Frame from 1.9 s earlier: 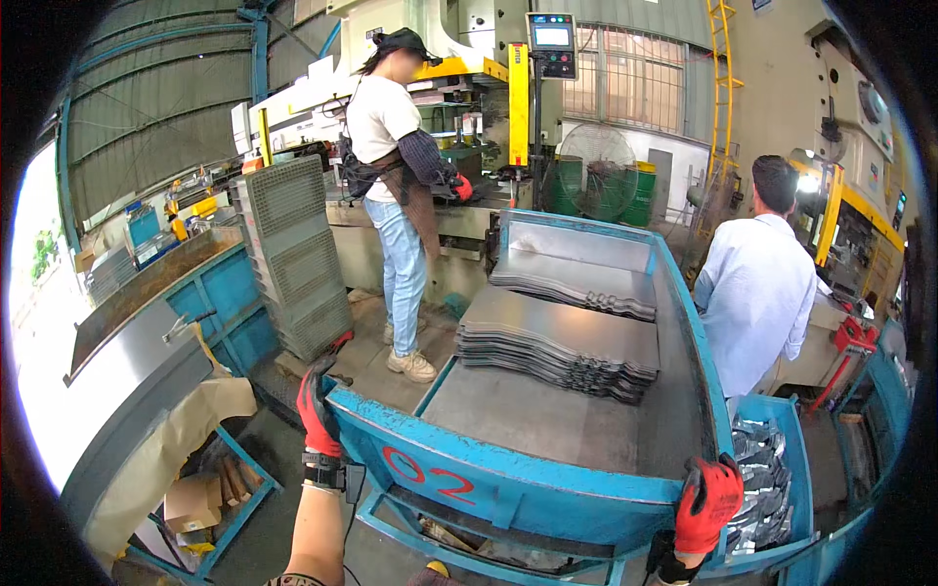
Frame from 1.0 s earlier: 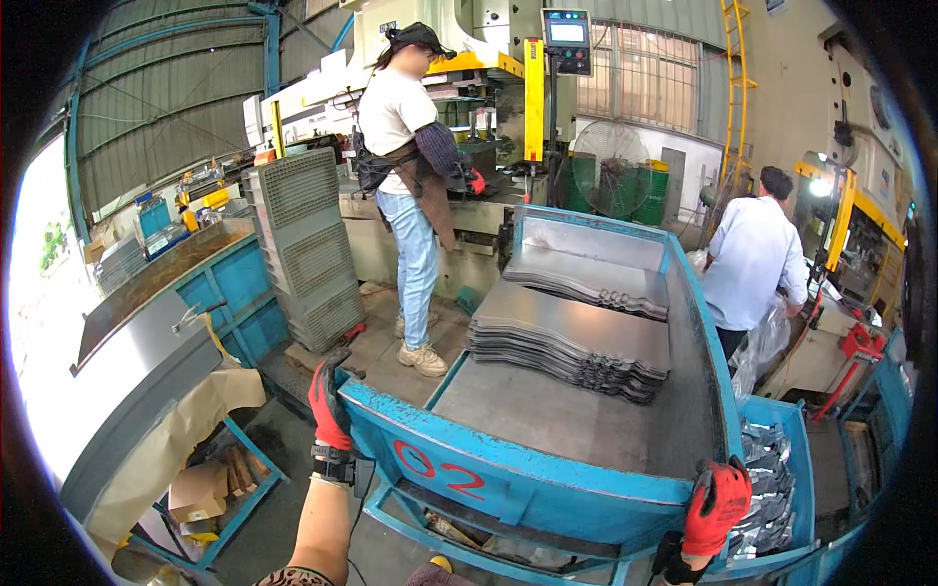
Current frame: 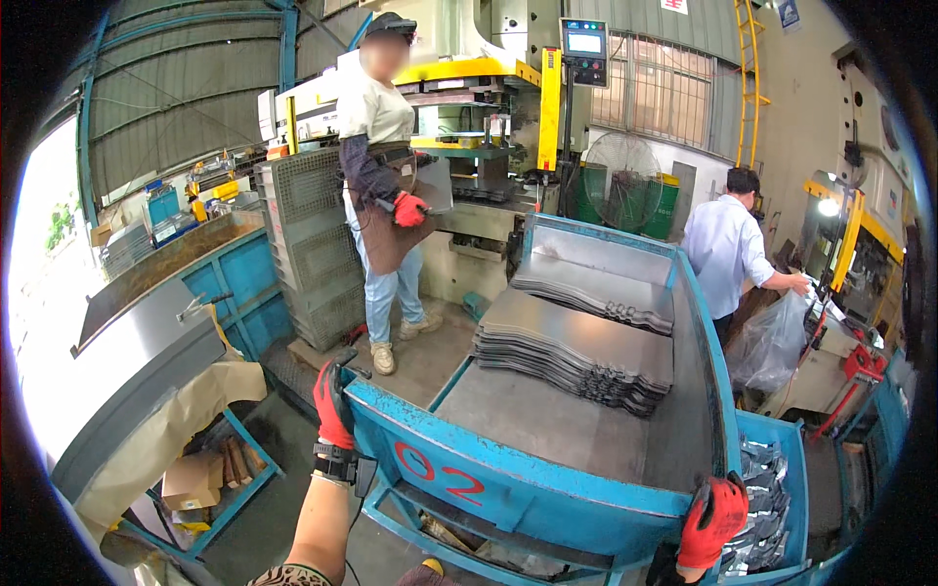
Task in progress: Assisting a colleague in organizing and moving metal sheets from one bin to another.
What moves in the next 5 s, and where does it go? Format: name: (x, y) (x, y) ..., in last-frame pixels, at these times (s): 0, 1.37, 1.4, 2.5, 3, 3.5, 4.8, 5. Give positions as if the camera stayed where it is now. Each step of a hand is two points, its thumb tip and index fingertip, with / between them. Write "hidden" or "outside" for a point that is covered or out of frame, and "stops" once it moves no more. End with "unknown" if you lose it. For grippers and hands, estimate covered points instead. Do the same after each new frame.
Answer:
left hand: (334, 368)/(350, 355) (324, 371)/(288, 348) (323, 370)/(287, 346) (319, 366)/(293, 343) stops

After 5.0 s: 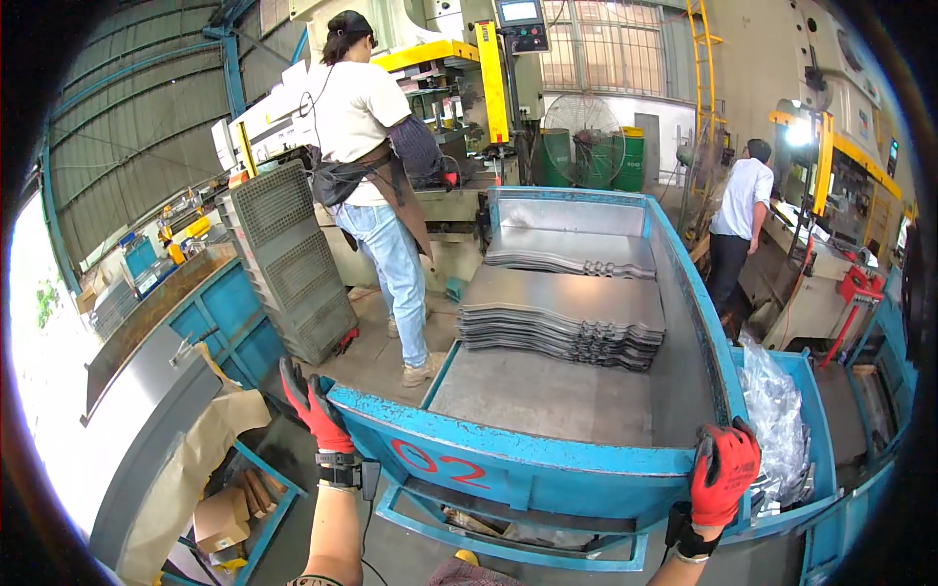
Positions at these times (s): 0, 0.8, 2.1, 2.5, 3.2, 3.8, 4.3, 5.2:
left hand: (311, 380)/(281, 362) (311, 381)/(283, 361) (307, 380)/(283, 361) (311, 380)/(285, 361) (310, 380)/(286, 361) (310, 381)/(287, 360) (307, 382)/(283, 362) (288, 366)/(276, 353)
right hand: (706, 450)/(713, 430) (699, 459)/(714, 429) (697, 459)/(712, 430) (710, 446)/(714, 431) (699, 456)/(714, 430) (699, 457)/(713, 431) (702, 451)/(712, 430) (685, 444)/(705, 440)

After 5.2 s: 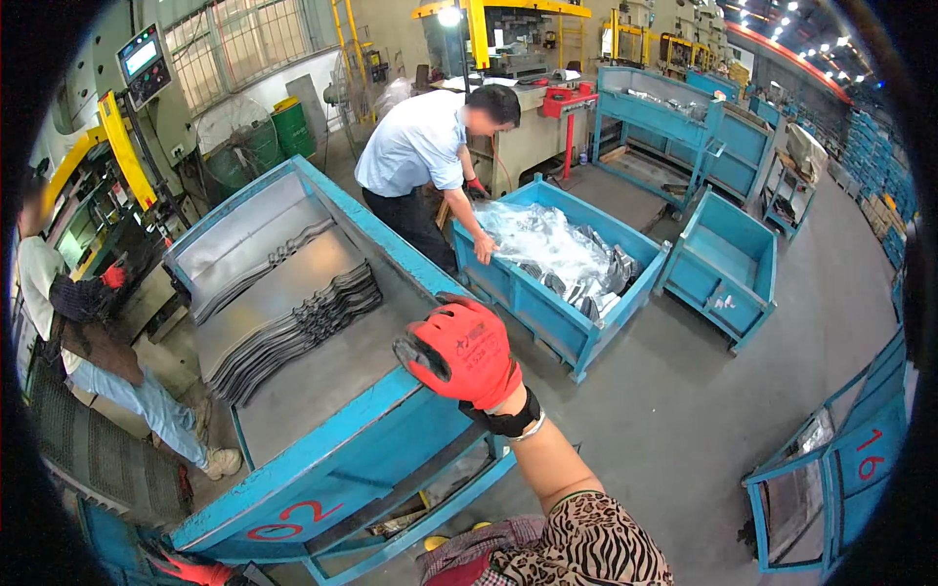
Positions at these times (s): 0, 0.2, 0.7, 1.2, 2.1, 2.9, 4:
right hand: (404, 357)/(420, 340) (403, 356)/(417, 338) (408, 358)/(408, 334) (409, 351)/(416, 332) (418, 359)/(416, 331) (432, 356)/(420, 326) (430, 356)/(419, 326)

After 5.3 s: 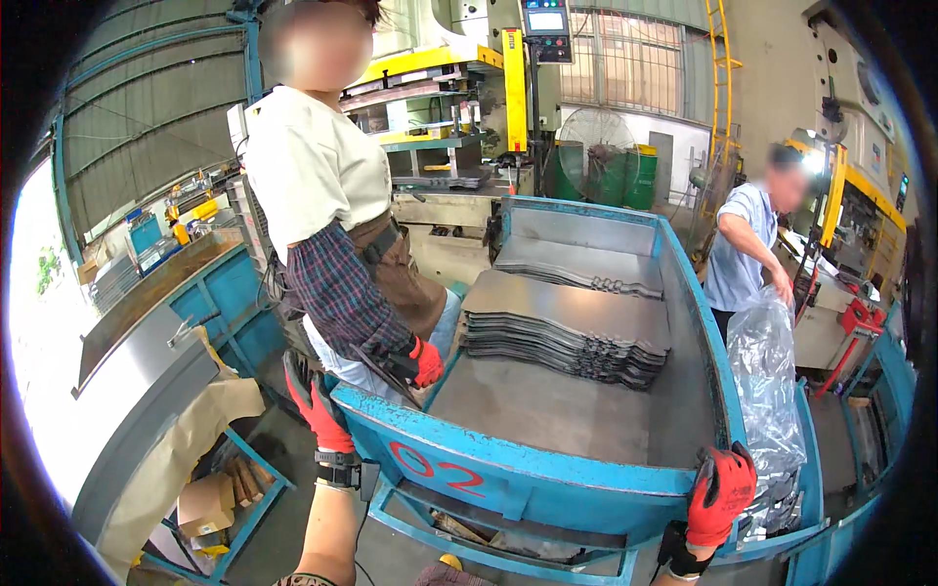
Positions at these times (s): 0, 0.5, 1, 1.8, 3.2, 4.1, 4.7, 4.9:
left hand: (313, 378)/(287, 356) (312, 378)/(287, 357) (313, 377)/(286, 356) (315, 378)/(286, 357) (320, 381)/(289, 364) (330, 399)/(327, 395) (318, 380)/(291, 362) (319, 381)/(293, 361)
right hand: (703, 476)/(713, 453) (705, 472)/(713, 454) (706, 471)/(713, 453) (706, 473)/(713, 454) (713, 459)/(718, 452) stops

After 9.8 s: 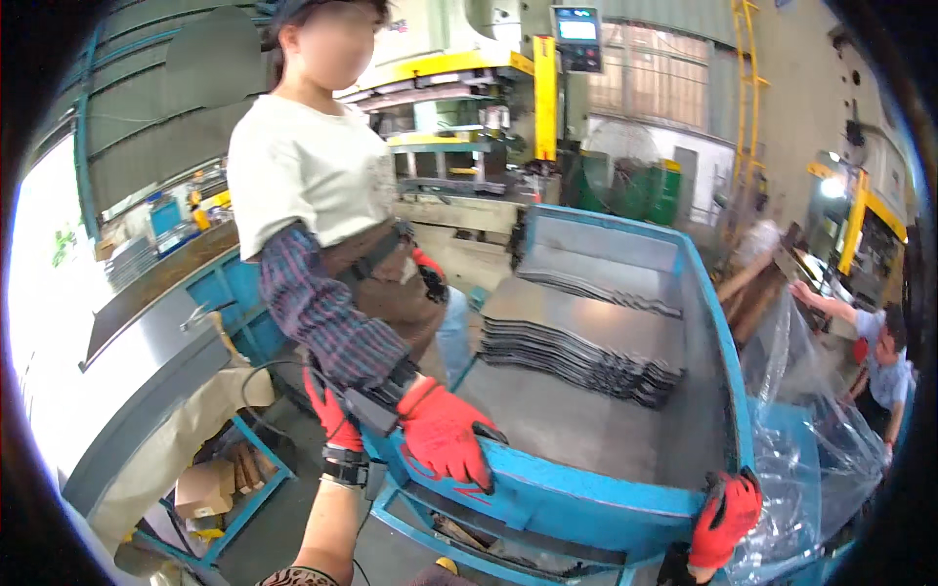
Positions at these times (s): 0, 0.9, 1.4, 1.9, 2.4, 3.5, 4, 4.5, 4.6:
left hand: (327, 384)/(306, 364) (328, 382)/(315, 366) (327, 382)/(312, 364) (339, 381)/(322, 362) (302, 369)/(298, 353) unknown
right hand: (713, 497)/(722, 479) (717, 482)/(728, 471) (717, 482)/(727, 473) (719, 493)/(731, 476) (700, 486)/(714, 473) stops

